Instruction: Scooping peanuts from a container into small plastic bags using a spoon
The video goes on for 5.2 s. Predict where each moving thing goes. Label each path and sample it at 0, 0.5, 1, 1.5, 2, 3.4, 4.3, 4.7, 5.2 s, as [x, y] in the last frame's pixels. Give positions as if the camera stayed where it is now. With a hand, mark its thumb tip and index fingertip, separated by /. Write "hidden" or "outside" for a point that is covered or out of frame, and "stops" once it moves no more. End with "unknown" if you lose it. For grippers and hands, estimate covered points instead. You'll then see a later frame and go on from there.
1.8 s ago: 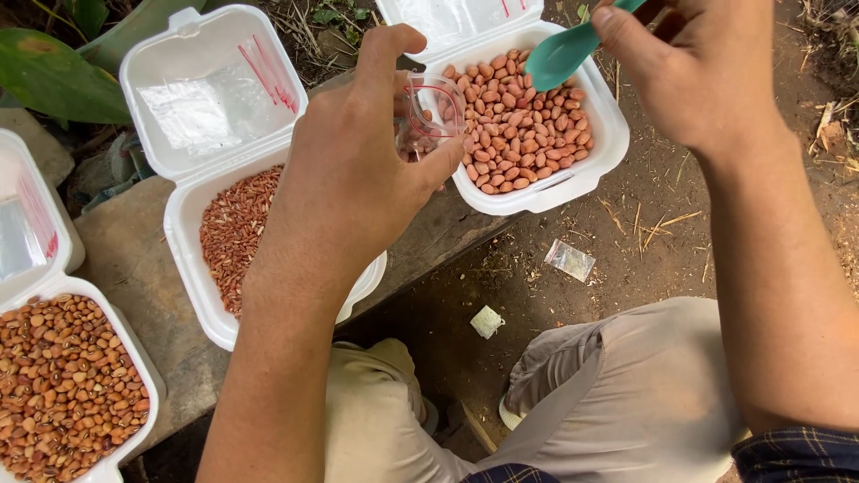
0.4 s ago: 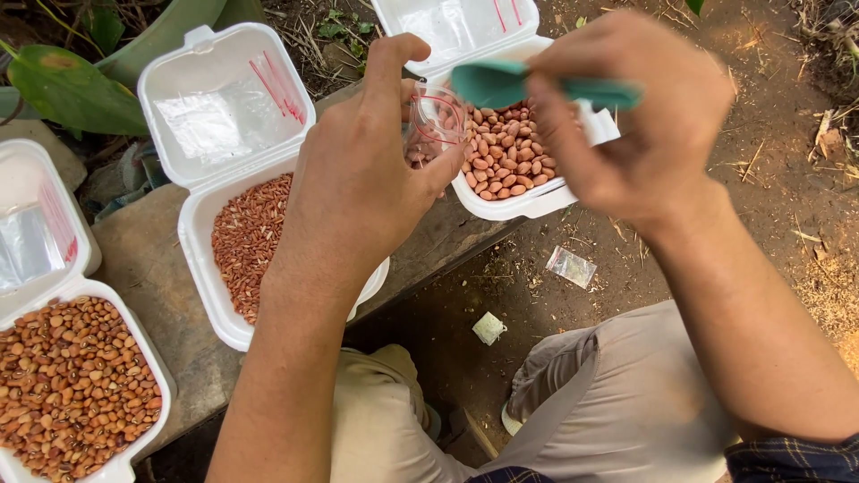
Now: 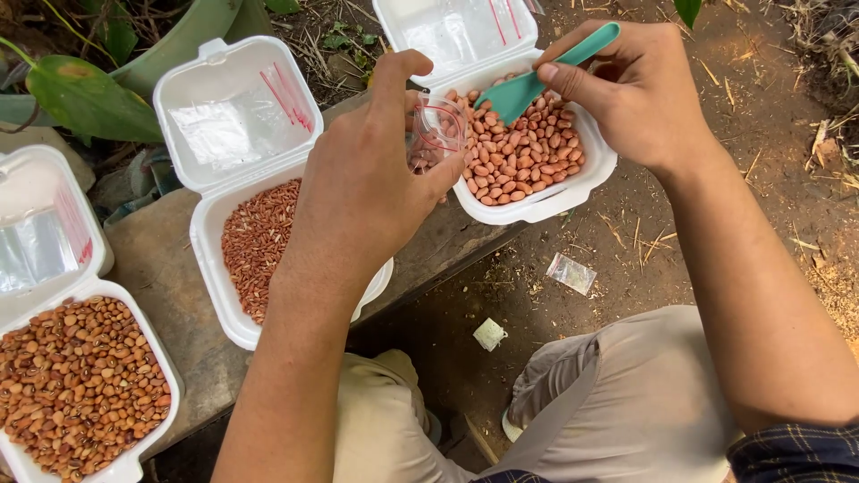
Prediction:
teal plastic spoon: [537, 81] [551, 62] [559, 56] [544, 86] [554, 58] [604, 56] stops
small clear zip bag: [434, 134] [439, 136] [432, 142] [426, 143] [432, 142] [410, 146] [463, 100] [452, 113] [460, 136]
left hand: [460, 158]/[427, 81] [461, 159]/[435, 82] [459, 152]/[429, 87] [451, 154]/[424, 97] [461, 164]/[432, 91] [441, 89]/[385, 116] [446, 87]/[462, 68] [441, 76]/[465, 56] [455, 97]/[454, 74]
right hand: [538, 70]/[541, 66] [564, 40]/[563, 58] [572, 31]/[568, 44] [549, 69]/[547, 80] [566, 36]/[564, 58] outside [465, 174]/[476, 125] [491, 93]/[490, 84] [460, 115]/[459, 85]

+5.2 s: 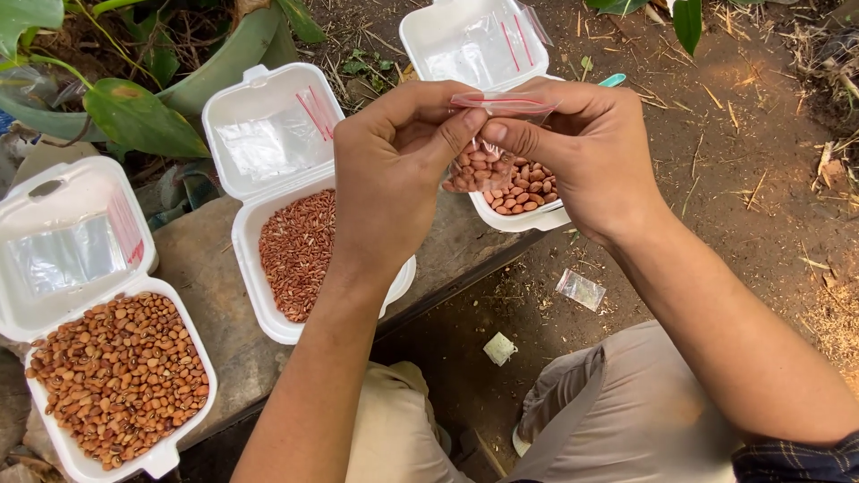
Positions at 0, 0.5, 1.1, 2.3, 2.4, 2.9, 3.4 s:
small clear zip bag: [483, 150] [493, 156] [490, 139] [472, 145] stops
left hand: [480, 115]/[480, 96] [496, 125]/[498, 108] [482, 104]/[498, 101] [446, 97]/[455, 77] [455, 104]/[461, 83] [448, 100]/[447, 82] [453, 98]/[456, 91]
right hand: [483, 132]/[482, 106] [488, 123]/[490, 108] [497, 118]/[496, 98] [495, 99]/[493, 78] [485, 113]/[488, 87] [495, 100]/[495, 82] [473, 129]/[475, 104]

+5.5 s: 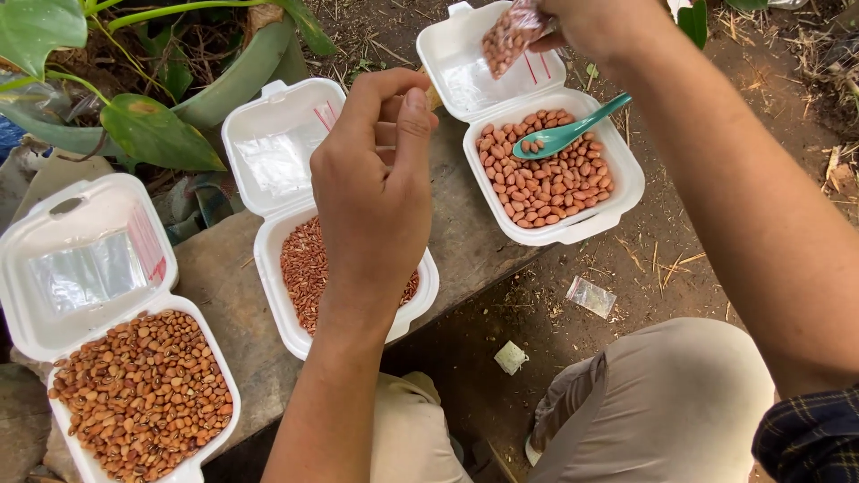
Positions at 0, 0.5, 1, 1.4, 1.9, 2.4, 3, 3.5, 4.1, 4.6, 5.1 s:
small clear zip bag: [510, 38] [490, 59] [486, 57] [482, 64] [469, 79] [469, 80] [480, 75] stops
small clear zip bag: hidden hidden hidden hidden hidden hidden [527, 28] outside [496, 151] [472, 174] [469, 179]
white foam clamshell box of peanuts: [534, 145] [534, 145] [535, 145] [531, 148] [532, 147] [528, 149] [526, 149] [537, 202] stops
left hand: [417, 98]/[433, 90] [513, 222]/[537, 175] [503, 249]/[517, 248] [518, 252]/[533, 254] [505, 273]/[530, 261] [506, 266]/[529, 258] [510, 268]/[531, 260] [537, 220]/[531, 222] [493, 152]/[475, 152] [493, 150]/[489, 142] [466, 147]/[474, 104]
right hand: outside/[524, 3] [520, 18]/[504, 18] [521, 22]/[505, 23] [517, 25]/[497, 29] [495, 46]/[482, 54] [522, 103]/[483, 8] [521, 24]/[518, 33] outside [539, 128]/[530, 108] [495, 153]/[482, 156] [491, 161]/[482, 152]

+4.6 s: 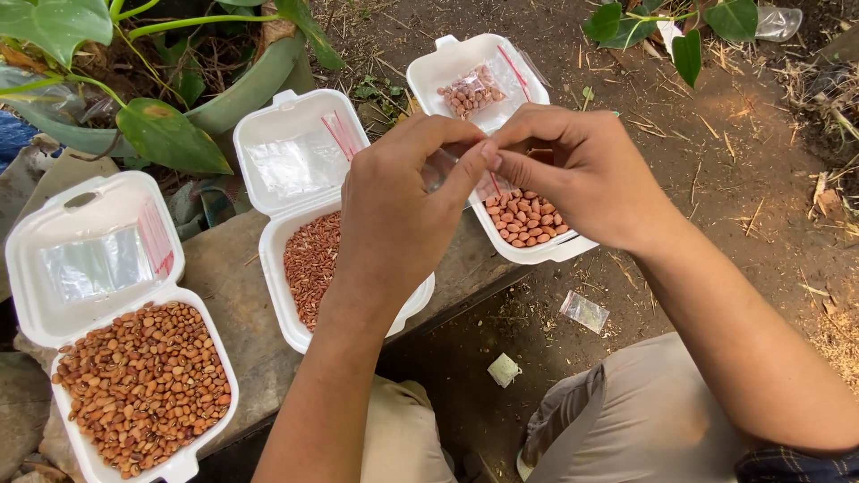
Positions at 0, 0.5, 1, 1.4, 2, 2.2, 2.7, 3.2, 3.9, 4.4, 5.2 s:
small clear zip bag: [470, 174] [467, 180] [473, 181] [480, 176] [466, 161] [486, 160] [486, 157] [475, 154] [482, 163] [496, 152] [501, 154]
left hand: [489, 151]/[486, 145] [465, 149]/[473, 110] [458, 152]/[480, 118] [467, 158]/[477, 132] [489, 151]/[455, 127] [497, 148]/[478, 161] [473, 164]/[480, 149] [460, 158]/[460, 131] [478, 153]/[499, 127] [474, 170]/[475, 125] [456, 191]/[482, 143]
right hand: [491, 157]/[480, 159] [487, 164]/[480, 156] [486, 168]/[480, 164] [491, 166]/[483, 163] [491, 162]/[494, 154] [486, 167]/[487, 158] [492, 160]/[496, 146] [490, 164]/[478, 166] [488, 189]/[506, 195] [509, 186]/[474, 151] [528, 183]/[477, 150]

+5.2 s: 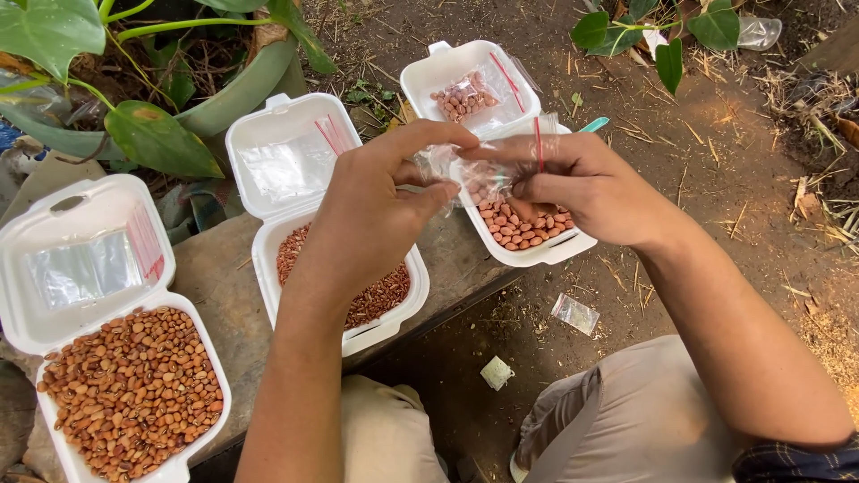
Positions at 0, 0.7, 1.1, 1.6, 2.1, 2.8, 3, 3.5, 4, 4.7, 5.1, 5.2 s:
teal plastic spoon: [589, 129] [589, 129] [589, 129] [589, 129] [589, 129] [556, 144] [547, 144] [587, 146] [614, 136] [582, 136] [576, 134] [584, 128]
small clear zip bag: [494, 158] [496, 130] [462, 136] [482, 163] [482, 150] [481, 164] [481, 170] [487, 179] [490, 183] [490, 180] [498, 187] [497, 186]
left hand: [450, 195]/[476, 147] [442, 187]/[465, 133] [404, 183]/[405, 90] [512, 187]/[485, 110] [517, 169]/[469, 113] [503, 193]/[463, 135] [504, 198]/[462, 139] [505, 213]/[475, 158] [510, 209]/[474, 154] [506, 210]/[481, 162] [513, 215]/[488, 160] [515, 215]/[486, 164]
right hand: [520, 188]/[471, 154] [534, 141]/[517, 141] [509, 165]/[497, 162] [507, 179]/[482, 157] [541, 151]/[516, 105] [583, 135]/[583, 112] [560, 138]/[550, 124] [593, 138]/[601, 139] [621, 120]/[642, 142] [600, 113]/[594, 127] [591, 110]/[589, 139] [603, 103]/[599, 116]

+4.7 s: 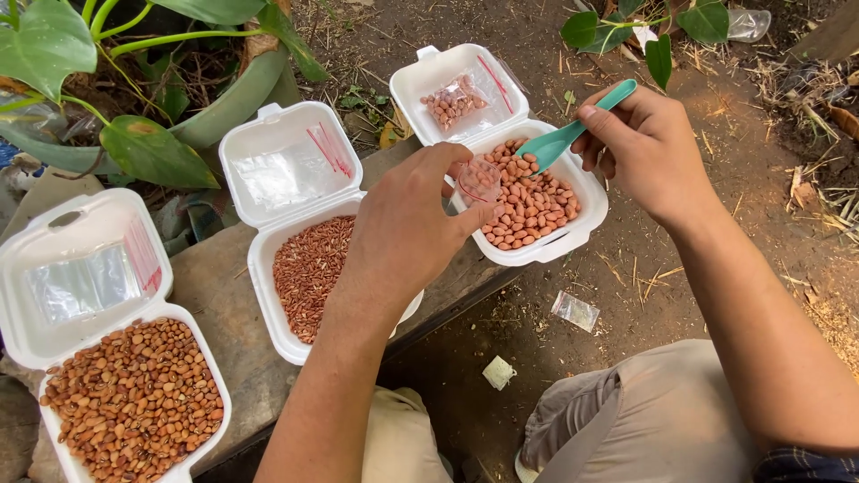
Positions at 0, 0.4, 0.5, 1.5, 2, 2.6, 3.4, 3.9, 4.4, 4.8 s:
teal plastic spoon: [566, 134] [560, 132] [567, 126] [560, 136] [565, 135] [568, 132] [537, 165] [569, 158] [563, 140] [566, 135]
left hand: [493, 210]/[467, 163] [501, 214]/[474, 161] [503, 214]/[473, 165] [512, 201]/[469, 153] [509, 207]/[471, 156] [501, 223]/[474, 155] [510, 210]/[472, 153] [507, 210]/[470, 151] [503, 210]/[469, 151] [507, 216]/[471, 154]
right hand: [583, 110]/[578, 124] [575, 108]/[574, 137] [586, 100]/[583, 113] [567, 137]/[564, 131] [576, 118]/[569, 129] [583, 109]/[575, 121] [549, 163]/[541, 163] [570, 141]/[575, 167] [564, 122]/[568, 144] [572, 115]/[571, 128]

